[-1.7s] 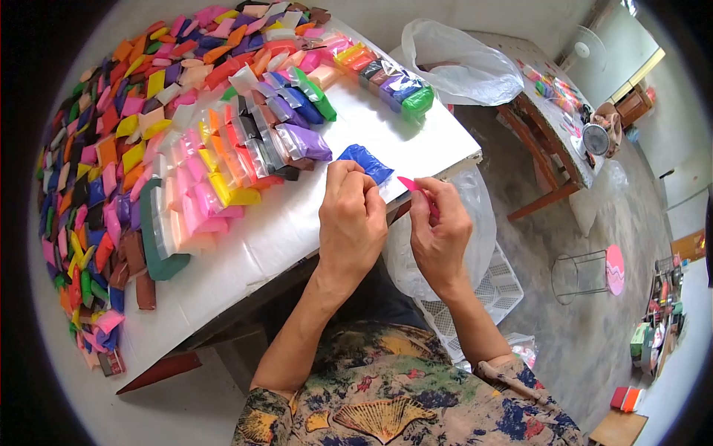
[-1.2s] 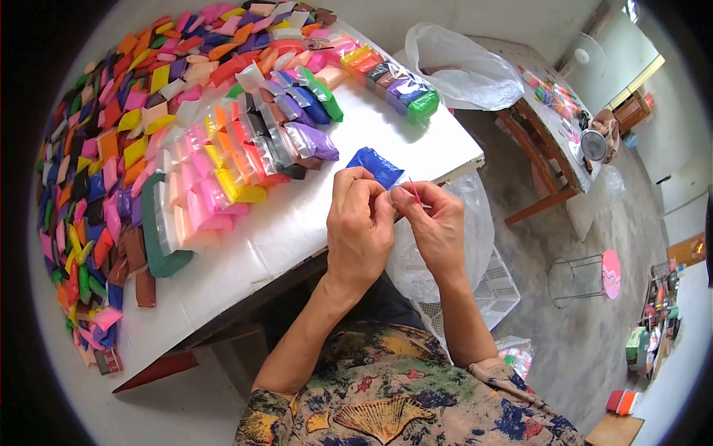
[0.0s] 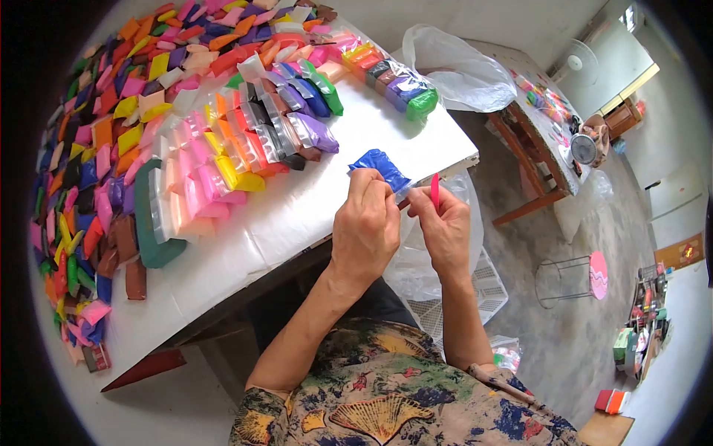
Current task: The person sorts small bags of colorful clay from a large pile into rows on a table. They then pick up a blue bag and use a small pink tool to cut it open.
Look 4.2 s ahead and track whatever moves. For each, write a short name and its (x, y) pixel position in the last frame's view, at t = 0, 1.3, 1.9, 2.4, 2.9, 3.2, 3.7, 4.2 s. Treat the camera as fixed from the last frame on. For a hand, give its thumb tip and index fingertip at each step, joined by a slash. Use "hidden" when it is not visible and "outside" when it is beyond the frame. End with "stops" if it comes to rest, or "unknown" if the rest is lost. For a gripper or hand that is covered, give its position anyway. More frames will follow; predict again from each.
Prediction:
small pink cutting tool: (436, 193) (427, 186) (441, 187) (429, 182) (429, 177) (448, 199) (409, 218) (427, 192)
right hand: (412, 191)/(407, 202) (404, 182)/(407, 184) (431, 185)/(424, 194) (407, 181)/(405, 187) (405, 186)/(405, 188) (422, 194)/(424, 188) (399, 211)/(402, 190) (407, 185)/(404, 200)

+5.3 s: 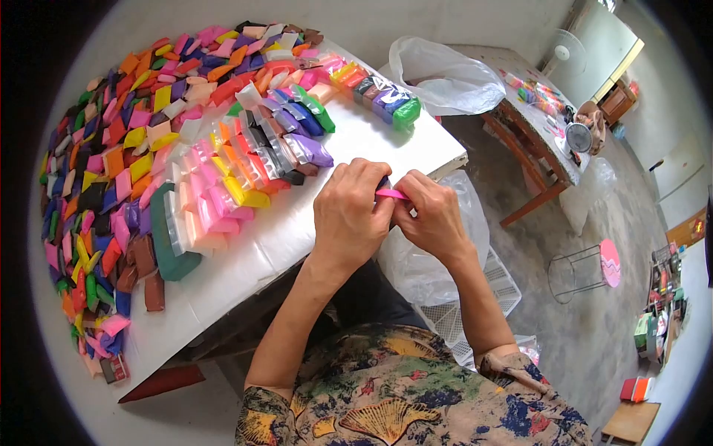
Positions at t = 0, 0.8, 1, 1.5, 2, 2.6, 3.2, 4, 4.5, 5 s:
small blue clay bag: (379, 182) (365, 178) (366, 179) (363, 183) (370, 195) (367, 207) (390, 210) (390, 211) (395, 191) (408, 183)
small pink cutting tool: (393, 194) (436, 179) (421, 170) (407, 179) (399, 259) (387, 246) (425, 191) (430, 195) (466, 186) (471, 177)
left hand: (384, 196)/(387, 171) (364, 164)/(359, 152) (366, 164)/(359, 154) (367, 177)/(363, 163) (376, 219)/(351, 203) (375, 219)/(364, 208) (403, 231)/(391, 177) (391, 218)/(382, 181) (386, 201)/(383, 167) (392, 190)/(393, 158)
right hand: (391, 202)/(402, 196) (412, 171)/(414, 179) (395, 174)/(395, 177) (391, 181)/(392, 174) (393, 213)/(400, 205) (386, 219)/(389, 205) (404, 195)/(403, 205) (408, 217)/(403, 211) (448, 180)/(447, 184) (446, 186)/(435, 182)

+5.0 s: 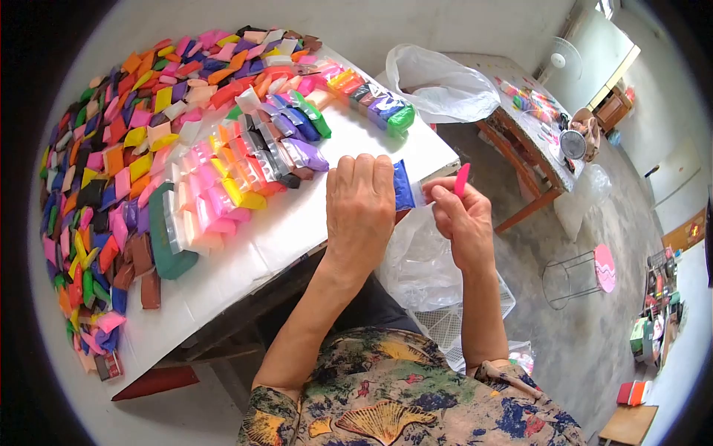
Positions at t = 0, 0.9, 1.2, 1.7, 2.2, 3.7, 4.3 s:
small blue clay bag: (400, 187) (393, 207) (399, 212) (392, 195) (401, 194) (391, 227) (399, 234)
small pink cutting tool: (461, 182) (439, 226) (444, 224) (470, 239) (467, 230) (429, 247) (438, 261)
left hand: (385, 194)/(386, 163) (401, 220)/(391, 194) (391, 213)/(392, 191) (381, 201)/(382, 169) (403, 200)/(395, 172) (396, 230)/(387, 213) (394, 234)/(392, 216)
right hand: (437, 190)/(426, 186) (418, 223)/(416, 211) (419, 235)/(419, 223) (427, 241)/(439, 247) (436, 207)/(440, 187) (405, 230)/(411, 221) (404, 255)/(415, 250)

